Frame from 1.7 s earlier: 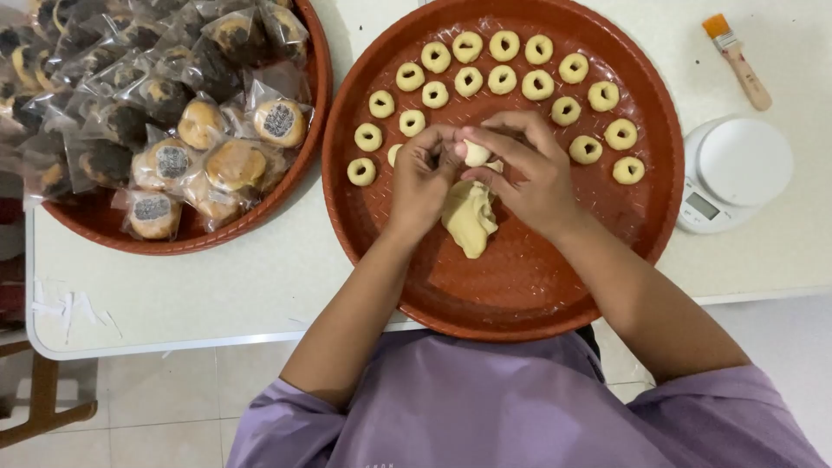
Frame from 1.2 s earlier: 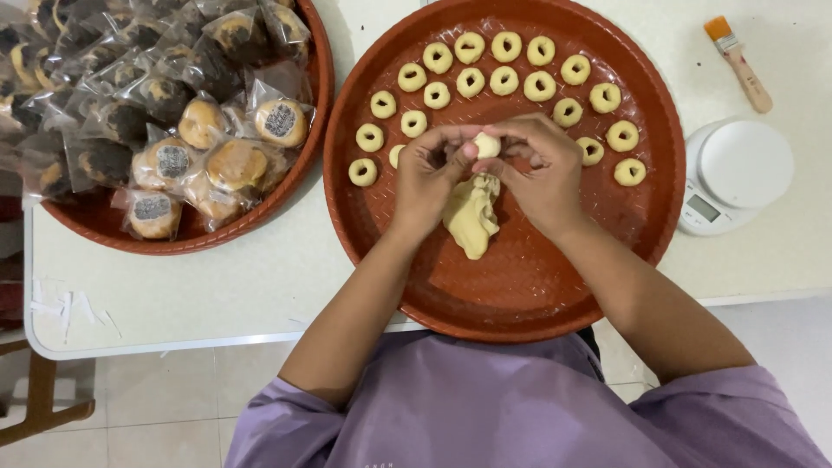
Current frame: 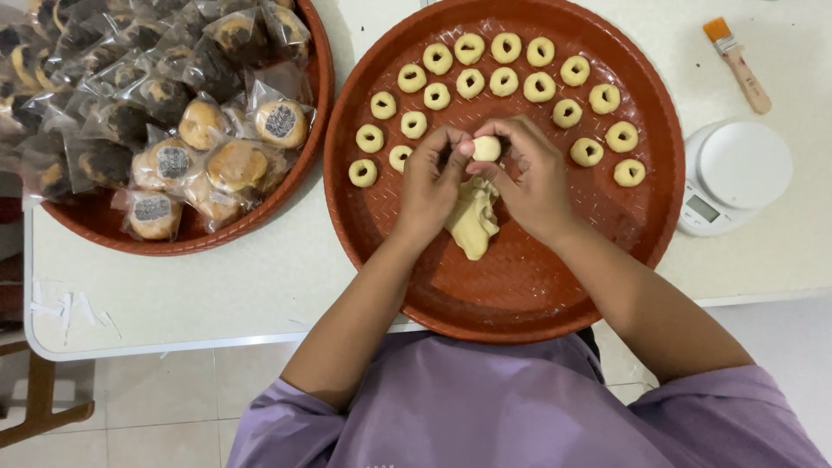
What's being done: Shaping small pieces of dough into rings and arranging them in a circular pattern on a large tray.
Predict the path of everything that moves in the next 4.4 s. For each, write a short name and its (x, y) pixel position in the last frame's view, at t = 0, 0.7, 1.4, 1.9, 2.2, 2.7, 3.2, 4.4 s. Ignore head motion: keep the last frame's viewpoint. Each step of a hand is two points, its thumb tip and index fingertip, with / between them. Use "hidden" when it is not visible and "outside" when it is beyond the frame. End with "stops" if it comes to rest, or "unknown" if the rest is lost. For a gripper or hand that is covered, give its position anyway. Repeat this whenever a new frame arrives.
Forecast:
left hand: (472, 142)/(477, 148) (465, 129)/(475, 133) (470, 132)/(473, 114) (469, 134)/(473, 132) (472, 133)/(474, 131) (468, 135)/(468, 137) (482, 142)/(483, 133) (470, 131)/(478, 136)
right hand: (469, 159)/(478, 133) (480, 147)/(477, 128) (476, 153)/(487, 126) (471, 158)/(485, 133) (474, 156)/(491, 133) (462, 166)/(477, 127) (471, 159)/(492, 128) (464, 159)/(480, 127)

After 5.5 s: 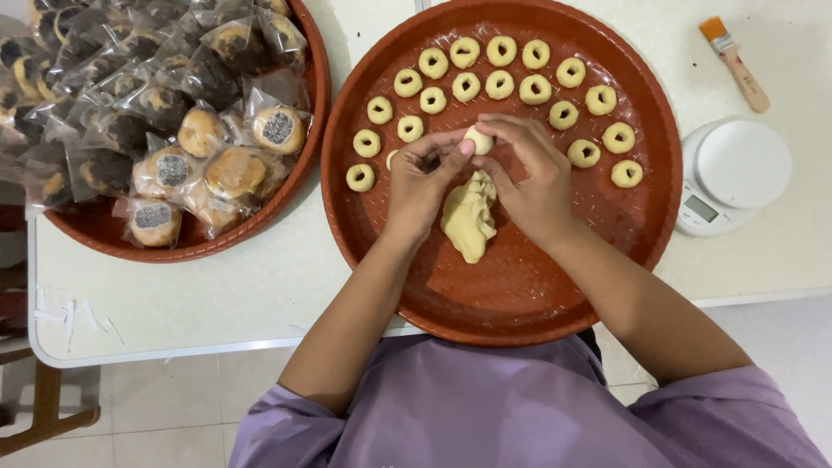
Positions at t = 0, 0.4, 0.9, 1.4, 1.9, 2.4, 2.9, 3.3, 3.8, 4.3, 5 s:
left hand: (477, 142)/(474, 130) (469, 138)/(471, 135) (464, 133)/(462, 122) (488, 149)/(475, 127) (486, 158)/(470, 123) (482, 150)/(471, 124) (480, 147)/(475, 131) (487, 151)/(475, 131) (484, 153)/(472, 136) (488, 157)/(472, 137) (486, 148)/(475, 135)
right hand: (472, 153)/(480, 123) (474, 155)/(481, 120) (477, 153)/(487, 120) (474, 153)/(481, 120) (483, 146)/(498, 115) (485, 146)/(490, 118) (481, 149)/(488, 120) (482, 147)/(493, 121) (483, 147)/(496, 121) (488, 142)/(500, 121) (489, 136)/(491, 117)

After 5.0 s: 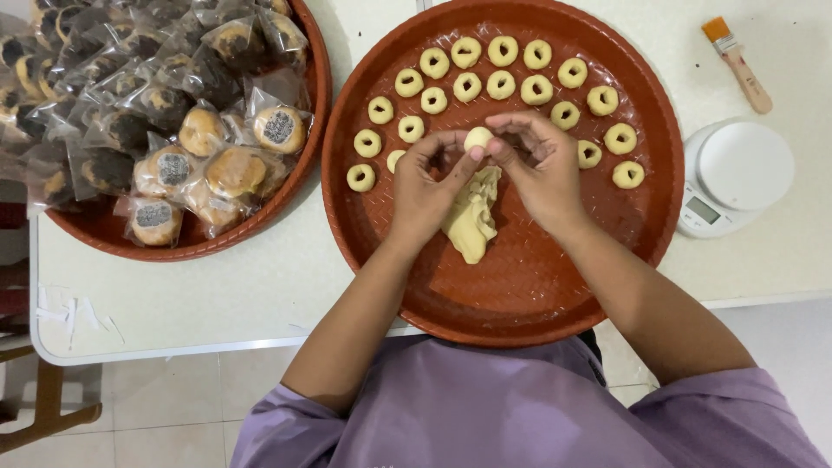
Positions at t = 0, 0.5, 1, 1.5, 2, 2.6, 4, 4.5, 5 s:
small piece of pale yellow dough: (478, 140) (473, 148) (468, 157) (464, 147) (465, 154) (475, 149) (489, 159) (488, 153) (494, 176)
left hand: (487, 149)/(476, 136) (476, 157)/(475, 152) (475, 164)/(481, 156) (467, 150)/(476, 142) (476, 157)/(477, 155) (485, 154)/(479, 149) (482, 162)/(493, 176) (463, 159)/(494, 150) (469, 157)/(486, 181)
right hand: (490, 137)/(492, 118) (482, 143)/(487, 116) (495, 133)/(501, 111) (488, 141)/(490, 123) (480, 151)/(475, 136) (482, 148)/(477, 142) (508, 156)/(484, 165) (545, 123)/(482, 149) (531, 129)/(495, 176)

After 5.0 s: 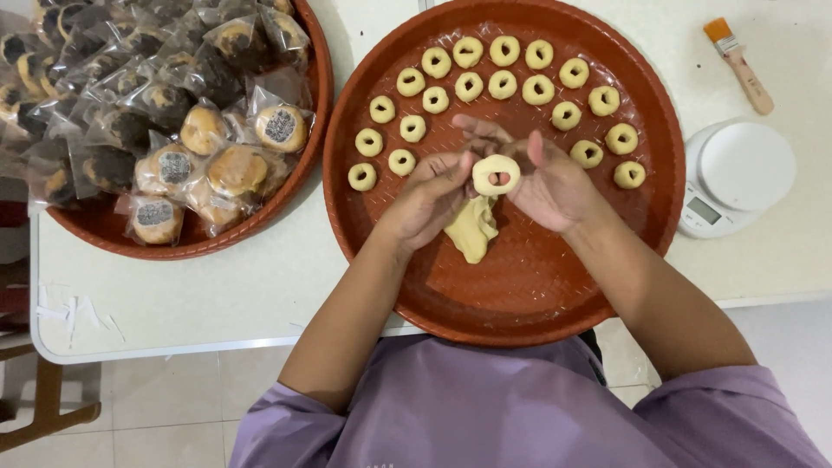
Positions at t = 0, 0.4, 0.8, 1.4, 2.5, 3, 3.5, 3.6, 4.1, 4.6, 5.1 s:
small piece of pale yellow dough: (495, 175) (498, 183) (501, 191) (489, 177) (490, 162) (482, 149) (481, 152) (482, 153) (486, 155) (478, 159) (478, 164)
left hand: (471, 156)/(487, 180) (489, 169)/(492, 189) (488, 171)/(498, 184) (481, 161)/(487, 173) (480, 153)/(490, 163) (465, 146)/(490, 148) (484, 158)/(496, 160) (489, 162)/(494, 167) (494, 165)/(496, 166) (465, 148)/(483, 153) (473, 144)/(491, 163)
right hand: (532, 128)/(496, 175) (509, 150)/(498, 182) (505, 159)/(494, 183) (484, 171)/(487, 183) (509, 155)/(492, 135) (475, 167)/(484, 114) (491, 153)/(502, 102) (492, 150)/(510, 106) (496, 145)/(487, 137) (494, 150)/(479, 121) (488, 151)/(478, 143)

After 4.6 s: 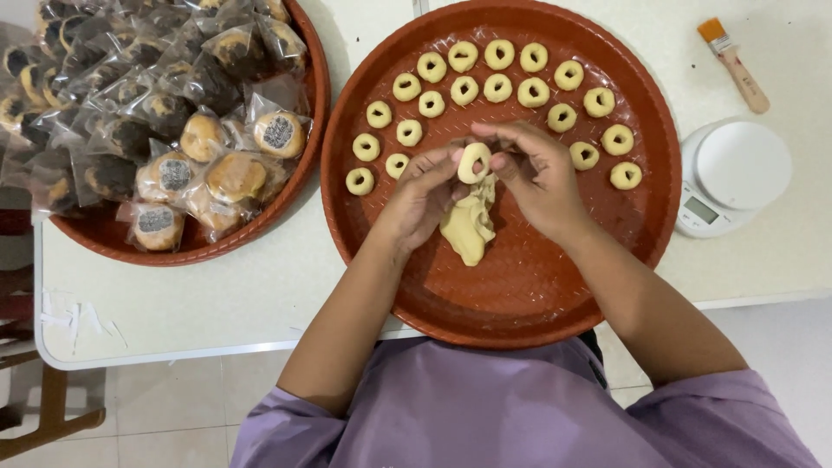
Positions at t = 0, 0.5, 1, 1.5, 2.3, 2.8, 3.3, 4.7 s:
left hand: (461, 152)/(479, 156) (469, 148)/(488, 167) (458, 146)/(480, 160) (477, 159)/(480, 156) (473, 162)/(486, 177) (470, 162)/(481, 171) (470, 160)/(480, 169) (464, 152)/(486, 166)
right hand: (489, 154)/(475, 125) (484, 155)/(475, 147) (476, 157)/(481, 124) (474, 159)/(470, 140) (501, 156)/(480, 172) (504, 154)/(488, 177) (506, 140)/(489, 173) (512, 131)/(478, 154)

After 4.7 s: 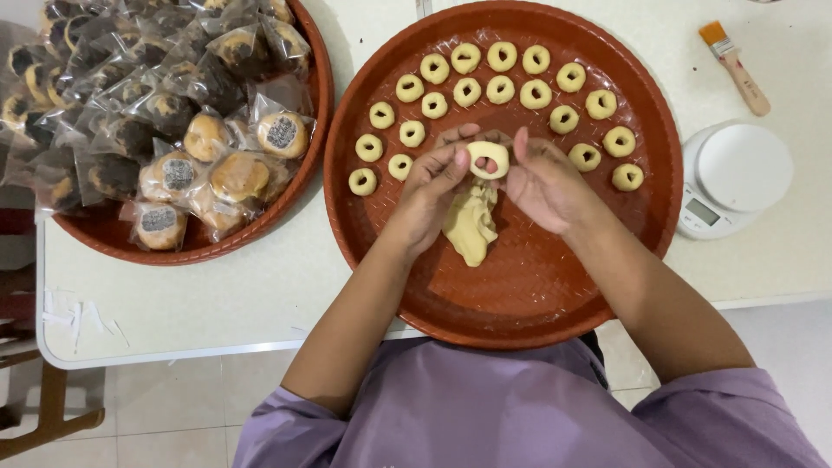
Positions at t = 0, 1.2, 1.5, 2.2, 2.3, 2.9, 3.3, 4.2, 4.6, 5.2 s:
small piece of pale yellow dough: (487, 160) (485, 149) (486, 161) (484, 162) (481, 161) (479, 171) (479, 156) (478, 170) (483, 166) (487, 183)
left hand: (467, 152)/(488, 166) (470, 157)/(490, 153) (471, 163)/(491, 166) (478, 165)/(490, 171) (476, 169)/(488, 176) (469, 155)/(493, 169) (478, 158)/(484, 161) (466, 150)/(478, 174) (465, 151)/(482, 168) (472, 160)/(495, 184)
right hand: (513, 132)/(480, 154) (471, 173)/(495, 119) (464, 190)/(492, 124) (454, 196)/(475, 136) (471, 177)/(470, 140) (487, 155)/(476, 152) (479, 154)/(467, 127) (478, 181)/(470, 193) (504, 149)/(482, 169) (504, 160)/(496, 194)

